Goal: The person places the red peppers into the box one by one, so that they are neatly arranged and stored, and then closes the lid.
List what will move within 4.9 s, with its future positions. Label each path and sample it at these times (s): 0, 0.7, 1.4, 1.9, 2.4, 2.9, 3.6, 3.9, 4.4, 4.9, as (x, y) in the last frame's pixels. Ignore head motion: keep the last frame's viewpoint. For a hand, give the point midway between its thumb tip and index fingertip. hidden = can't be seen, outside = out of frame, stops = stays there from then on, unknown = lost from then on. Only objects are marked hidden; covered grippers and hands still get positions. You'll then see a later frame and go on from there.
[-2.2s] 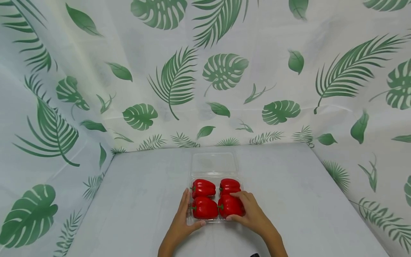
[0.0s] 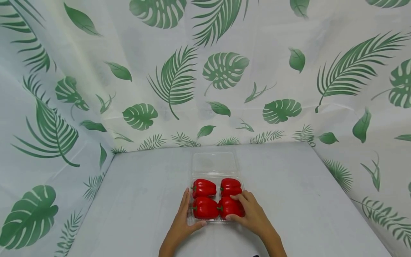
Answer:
right hand: (235, 207) (235, 206) (241, 199) (252, 184) (254, 170) (245, 166) (246, 165) (246, 164) (247, 167) (250, 172)

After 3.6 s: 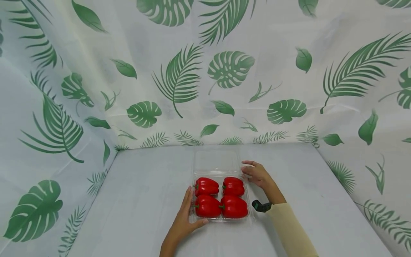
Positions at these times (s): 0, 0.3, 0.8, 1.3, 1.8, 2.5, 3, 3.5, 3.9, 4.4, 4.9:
clear plastic clamshell box: (220, 186) (219, 185) (220, 185) (220, 190) (220, 196) stops
right hand: (249, 165) (250, 164) (250, 167) (253, 172) (255, 176) (255, 181) (260, 208) (260, 219) (261, 220) (261, 197) (251, 188)

